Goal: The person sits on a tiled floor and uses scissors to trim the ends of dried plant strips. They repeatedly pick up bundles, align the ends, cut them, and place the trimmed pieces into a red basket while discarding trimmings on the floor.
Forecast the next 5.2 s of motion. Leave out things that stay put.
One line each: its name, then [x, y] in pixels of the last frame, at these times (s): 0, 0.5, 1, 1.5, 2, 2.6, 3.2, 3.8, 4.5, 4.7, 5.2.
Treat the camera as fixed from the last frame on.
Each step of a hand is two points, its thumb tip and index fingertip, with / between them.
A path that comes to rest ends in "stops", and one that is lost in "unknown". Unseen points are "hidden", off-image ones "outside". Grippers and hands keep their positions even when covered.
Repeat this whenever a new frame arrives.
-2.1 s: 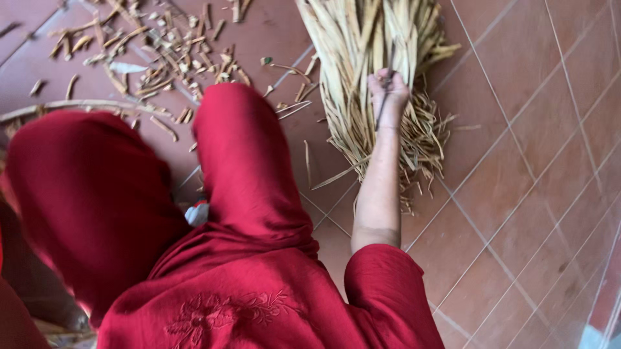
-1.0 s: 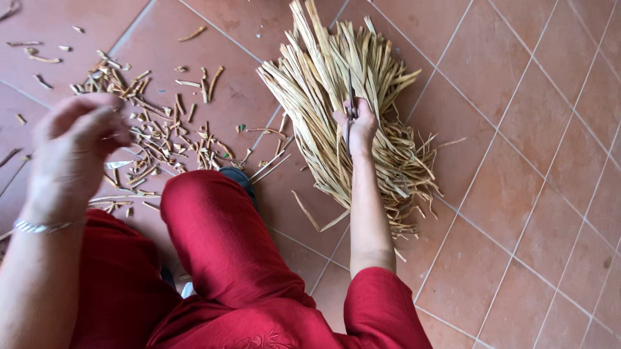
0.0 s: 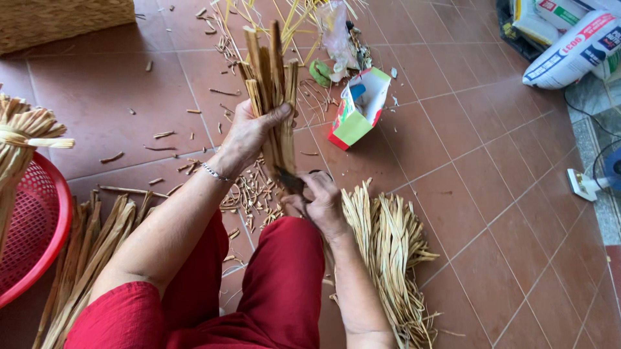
dark metal scissors: [297, 186] [327, 111] [298, 134] [306, 171] [297, 176] [295, 175] [295, 175] [306, 174] [292, 178] [290, 176] [288, 174]
small bundle of dried plant strips: [276, 131] [271, 171] [265, 174] [249, 175] [252, 178] [249, 180] [249, 182] [247, 181] [249, 181] [250, 181] [255, 180]
left hand: [287, 111]/[289, 108] [292, 172]/[298, 156] [292, 162]/[296, 156] [273, 158]/[275, 154] [277, 160]/[279, 160] [274, 162]/[277, 160] [275, 166]/[276, 163] [274, 157]/[277, 143] [273, 162]/[276, 151] [273, 161]/[272, 165] [274, 162]/[274, 167]
right hand: [298, 192]/[302, 176] [298, 114]/[302, 88] [286, 138]/[284, 112] [310, 172]/[291, 164] [297, 174]/[286, 171] [298, 175]/[280, 178] [298, 175]/[285, 186] [307, 174]/[292, 173] [286, 174]/[282, 176] [290, 174]/[279, 174] [291, 174]/[276, 189]

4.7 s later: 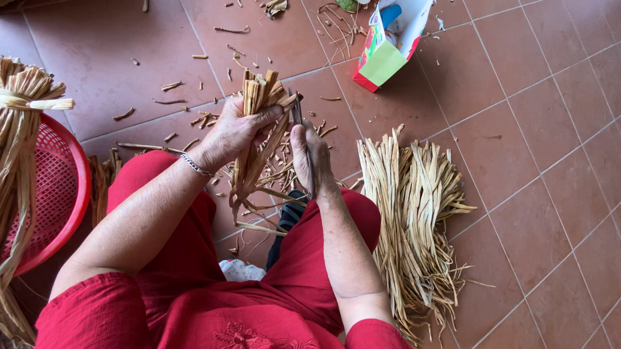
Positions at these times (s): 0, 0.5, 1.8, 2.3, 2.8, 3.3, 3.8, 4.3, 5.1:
dark metal scissors: [301, 128] [298, 125] [305, 123] [320, 120] [248, 175] [311, 136] [331, 124] [320, 125] [322, 127]
small bundle of dried plant strips: [254, 136] [259, 135] [252, 136] [255, 135] [251, 130] [246, 130] [261, 149] [264, 144] [260, 144]
left hand: [278, 110]/[278, 115] [280, 112]/[280, 119] [283, 117]/[284, 121] [283, 117]/[283, 114] [266, 95]/[267, 96] [271, 100]/[274, 100] [291, 131]/[296, 127] [292, 129]/[297, 122] [287, 130]/[290, 125]
right hand: [298, 126]/[289, 126] [300, 126]/[287, 143] [304, 120]/[296, 117] [327, 116]/[304, 126] [223, 181]/[242, 168] [292, 144]/[291, 141] [310, 125]/[310, 119] [300, 125]/[308, 115] [303, 128]/[306, 125]

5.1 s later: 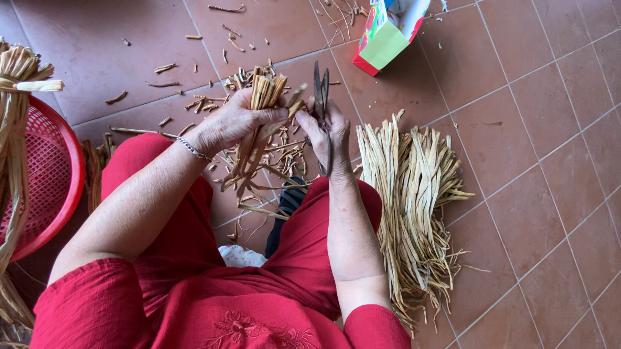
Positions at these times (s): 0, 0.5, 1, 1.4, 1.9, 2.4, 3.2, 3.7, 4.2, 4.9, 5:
dark metal scissors: [321, 111] [325, 107] [296, 109] [293, 108] [317, 105] [313, 105] [321, 106] [296, 109] [295, 109] [305, 110] [301, 110]
small bundle of dried plant strips: [256, 128] [259, 125] [252, 115] [251, 111] [256, 120] [269, 120] [257, 123] [249, 115] [250, 115] [257, 124] [260, 123]
left hand: [284, 114]/[288, 109] [286, 109]/[290, 102] [278, 89]/[282, 87] [277, 87]/[278, 89] [283, 96]/[284, 98] [294, 121]/[281, 84] [289, 112]/[285, 103] [276, 92]/[278, 90] [274, 95]/[277, 92] [291, 111]/[282, 95] [294, 115]/[280, 91]
right hand: [302, 111]/[304, 109] [306, 105]/[307, 105] [292, 110]/[282, 110] [293, 109]/[286, 121] [299, 105]/[301, 109] [286, 106]/[292, 105] [300, 102]/[298, 112] [293, 109]/[283, 109] [297, 110]/[285, 125] [280, 111]/[289, 114] [277, 111]/[287, 112]

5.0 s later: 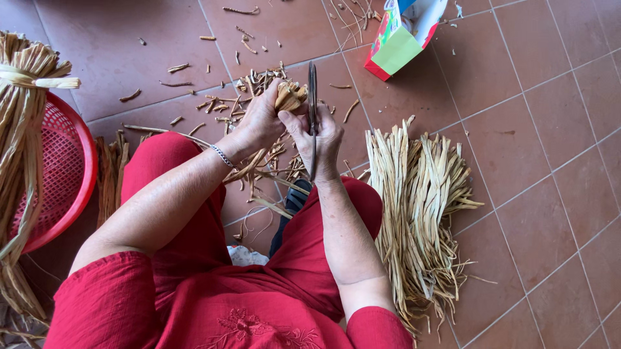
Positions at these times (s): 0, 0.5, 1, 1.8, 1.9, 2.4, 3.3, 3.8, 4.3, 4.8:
dark metal scissors: [312, 112] [331, 107] [307, 115] [306, 109] [309, 105] [321, 106] [328, 106] [320, 104] [301, 110] [303, 106]
small bundle of dried plant strips: [272, 124] [270, 125] [261, 118] [261, 121] [263, 120] [271, 124] [266, 125] [261, 115] stops
left hand: [305, 117]/[292, 93] [299, 115]/[302, 100] [285, 94]/[287, 87] [291, 105]/[291, 98] [290, 103]/[290, 99] [300, 117]/[287, 85] [298, 114]/[293, 110] [288, 89]/[284, 91] [287, 88]/[283, 93] [290, 93]/[281, 99]
right hand: [289, 112]/[299, 114] [309, 105]/[312, 115] [300, 110]/[294, 108] [307, 106]/[295, 121] [310, 104]/[296, 120] [298, 107]/[301, 108] [307, 106]/[309, 111] [309, 104]/[301, 104] [300, 107]/[294, 119] [302, 107]/[297, 121]

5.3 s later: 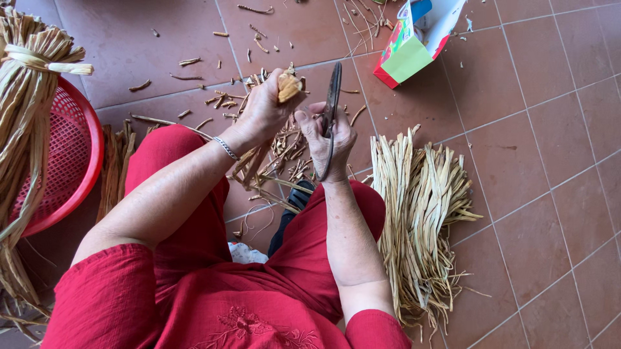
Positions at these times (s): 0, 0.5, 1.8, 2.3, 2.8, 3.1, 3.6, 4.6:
dark metal scissors: [330, 111] [344, 110] [310, 113] [326, 107] [306, 118] [306, 118] [392, 141] [271, 222]
small bundle of dried plant strips: [271, 120] [282, 125] [270, 118] [270, 118] [281, 121] [278, 128] [344, 115] [235, 102]
left hand: [308, 96]/[292, 87] [303, 104]/[305, 86] [300, 93]/[302, 89] [298, 90]/[299, 89] [285, 69]/[291, 61] [306, 99]/[294, 47] [299, 103]/[330, 127] [229, 9]/[232, 21]
right hand: [302, 112]/[313, 115] [325, 113]/[324, 117] [305, 113]/[303, 108] [315, 105]/[312, 109] [272, 123]/[281, 107] [285, 113]/[290, 105] [371, 123]/[380, 107] [268, 221]/[266, 214]

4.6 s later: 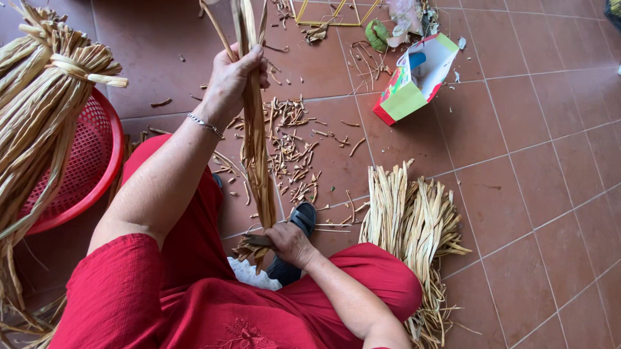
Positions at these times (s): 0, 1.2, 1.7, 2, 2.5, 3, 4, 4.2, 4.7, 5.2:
dark metal scissors: [272, 241] [354, 158] [351, 162] [354, 162] [350, 168] [346, 163] [344, 161] [362, 162] [354, 164] [343, 160]
small bundle of dried plant strips: [253, 126] [280, 140] [282, 146] [283, 146] [280, 147] [279, 150] [277, 150] [275, 144] [260, 127] [266, 137]
left hand: [261, 48]/[261, 58] [314, 126]/[320, 117] [315, 143]/[319, 133] [313, 140]/[314, 137] [313, 145]/[320, 121] [312, 156]/[326, 131] [309, 151]/[318, 134] [304, 144]/[310, 127] [285, 116]/[281, 124] [295, 135]/[292, 140]
right hand: [269, 241]/[268, 233] [337, 165]/[352, 143] [348, 166]/[346, 157] [354, 165]/[342, 161] [341, 170]/[344, 155] [346, 166]/[339, 163] [346, 164]/[337, 166] [366, 165]/[349, 162] [358, 162]/[344, 155] [345, 162]/[331, 162]

